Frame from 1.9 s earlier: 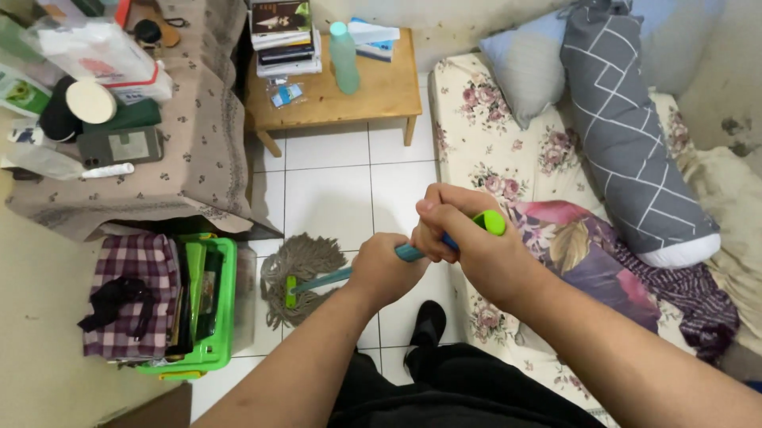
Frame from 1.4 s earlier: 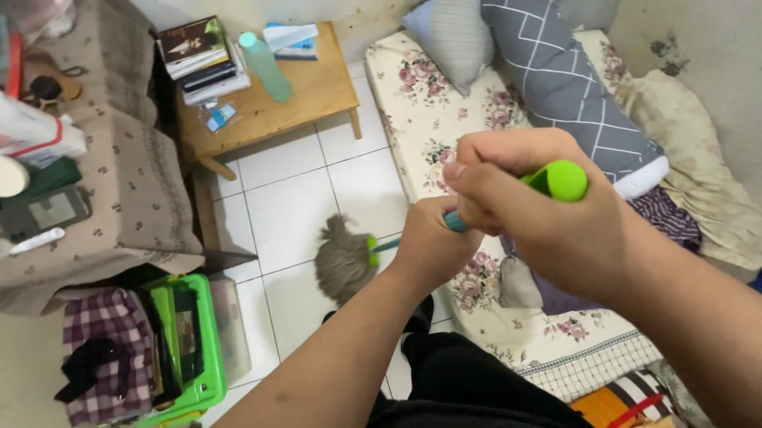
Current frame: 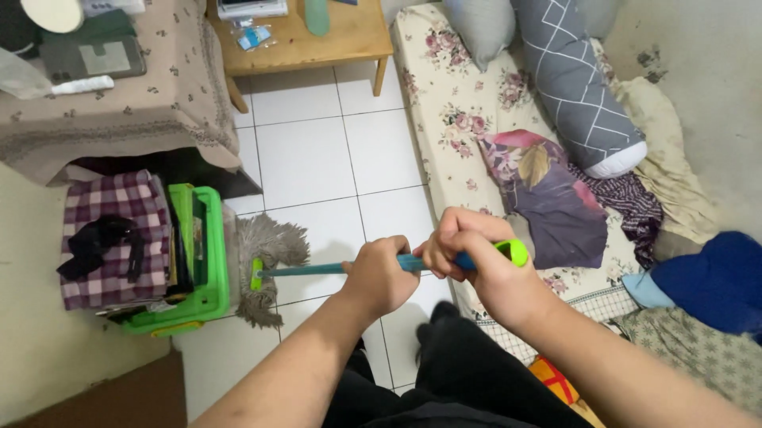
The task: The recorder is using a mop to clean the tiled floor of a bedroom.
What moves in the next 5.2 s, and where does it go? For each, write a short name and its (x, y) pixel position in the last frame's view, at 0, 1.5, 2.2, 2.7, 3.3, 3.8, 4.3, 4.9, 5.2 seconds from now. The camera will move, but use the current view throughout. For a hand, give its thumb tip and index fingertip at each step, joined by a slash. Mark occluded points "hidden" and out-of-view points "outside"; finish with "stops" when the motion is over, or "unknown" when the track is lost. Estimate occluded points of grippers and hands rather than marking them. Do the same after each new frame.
string mop with blue and green handle: (260, 273) (489, 321) (497, 313) (624, 272) (465, 316) (404, 376) (677, 358) outside (641, 343)
left hand: (411, 267)/(409, 268) (583, 289)/(563, 287) (611, 312)/(599, 309) (661, 320)/(642, 315) (568, 288)/(537, 296) (502, 349)/(488, 348) (704, 368)/(701, 359) outside (681, 350)/(661, 335)
right hand: (451, 238)/(454, 252) (676, 336)/(696, 352) (680, 336)/(714, 367) (743, 368)/outside (625, 326)/(694, 336) (575, 417)/(594, 419) outside outside outside

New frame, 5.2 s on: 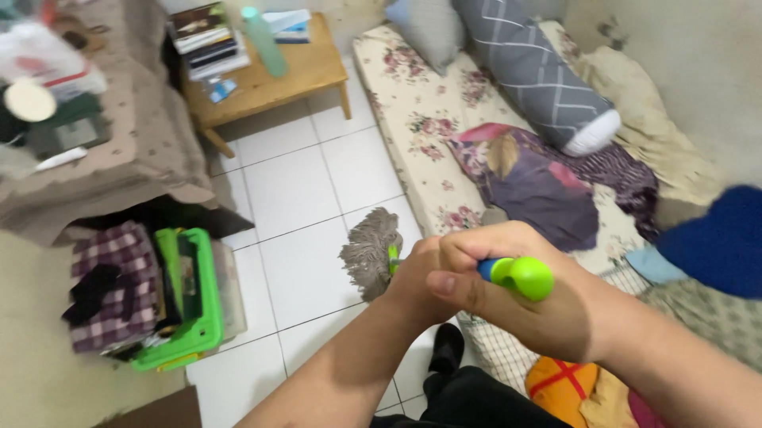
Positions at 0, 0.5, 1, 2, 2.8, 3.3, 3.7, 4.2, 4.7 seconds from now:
string mop with blue and green handle: (391, 258) (131, 331) (101, 338) (437, 312) (329, 330) outside outside outside outside
left hand: (478, 271)/(473, 264) (279, 301)/(280, 308) (265, 322)/(259, 330) (551, 309)/(546, 307) (426, 312)/(418, 316) (447, 401)/(426, 414) outside outside outside
right hand: (432, 283)/(491, 285) (184, 298)/(233, 321) (183, 332)/(223, 346) (578, 325)/(653, 333) (434, 324)/(471, 322) outside outside outside outside

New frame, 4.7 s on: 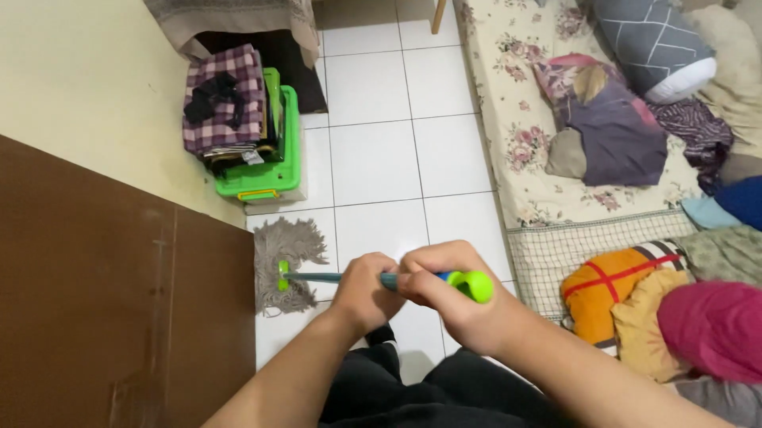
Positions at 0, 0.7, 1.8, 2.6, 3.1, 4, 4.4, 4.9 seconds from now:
string mop with blue and green handle: (285, 276) (617, 366) (406, 350) (529, 382) (643, 336) (335, 331) (352, 348) outside
left hand: (405, 286)/(393, 292) (686, 382)/(686, 377) (505, 318)/(485, 326) (614, 355)/(590, 356) (731, 386)/(698, 374) (450, 311)/(455, 312) (461, 339)/(446, 341) outside
right hand: (406, 283)/(439, 304) outside (552, 344)/(599, 365) (723, 425)/outside outside (471, 315)/(503, 342) (501, 371)/(528, 393) outside

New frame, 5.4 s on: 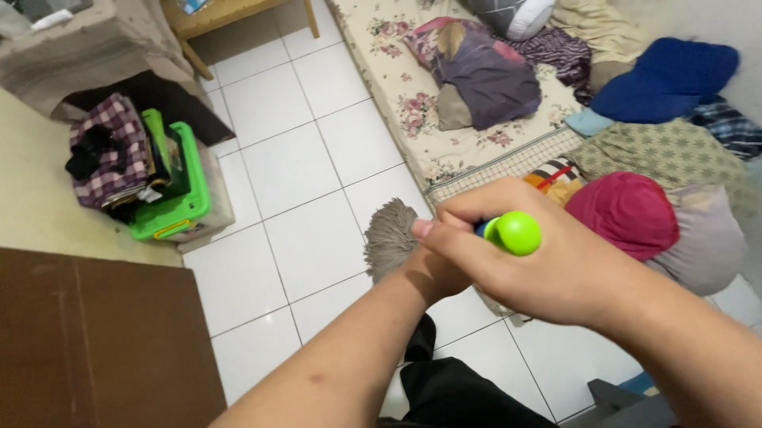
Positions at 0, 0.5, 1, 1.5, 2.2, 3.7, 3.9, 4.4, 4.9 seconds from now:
string mop with blue and green handle: (400, 237) (302, 321) outside outside outside outside outside outside outside
left hand: (511, 247)/(512, 240) (423, 289)/(417, 292) (243, 401)/(254, 397) (250, 406)/(229, 427) outside (426, 391)/(416, 381) (506, 379)/(489, 365) (656, 424)/(647, 404) outside
right hand: (428, 231)/(478, 263) (345, 318)/(410, 339) outside outside outside outside (573, 424)/outside outside outside

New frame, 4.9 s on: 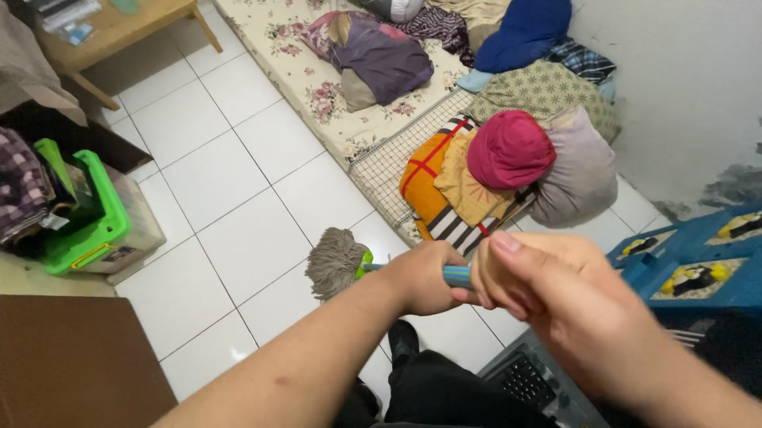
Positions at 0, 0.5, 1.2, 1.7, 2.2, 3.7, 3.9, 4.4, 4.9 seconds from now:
string mop with blue and green handle: (363, 265) (254, 242) (146, 170) (160, 63) (117, 3) outside outside outside outside
left hand: (466, 299)/(457, 290) (378, 303)/(366, 276) (275, 223)/(262, 176) (275, 109)/(268, 85) outside/(219, 10) outside outside outside outside
right hand: (513, 236)/(529, 301) (343, 314)/(371, 337) (265, 182)/(276, 201) (259, 80)/(274, 93) outside/(210, 4) outside outside outside outside

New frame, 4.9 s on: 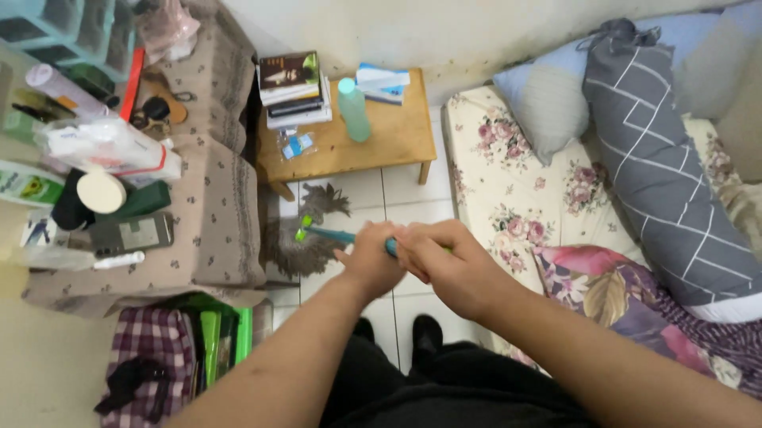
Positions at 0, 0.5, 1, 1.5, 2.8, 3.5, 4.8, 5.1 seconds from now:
string mop with blue and green handle: (305, 228) (427, 241) (430, 239) (265, 241) (390, 261) (251, 268) (465, 265) (377, 265)
left hand: (415, 251)/(403, 248) (522, 272)/(532, 256) (517, 278)/(521, 268) (390, 261)/(378, 260) (478, 311)/(470, 303) (369, 267)/(362, 271) (560, 318)/(557, 302) (517, 289)/(490, 284)
right hand: (406, 232)/(427, 271) (463, 241)/(461, 263) (511, 254)/(518, 295) (364, 236)/(399, 260) (439, 338)/(480, 367) (361, 256)/(389, 283) (535, 297)/(549, 344) (566, 236)/(574, 309)

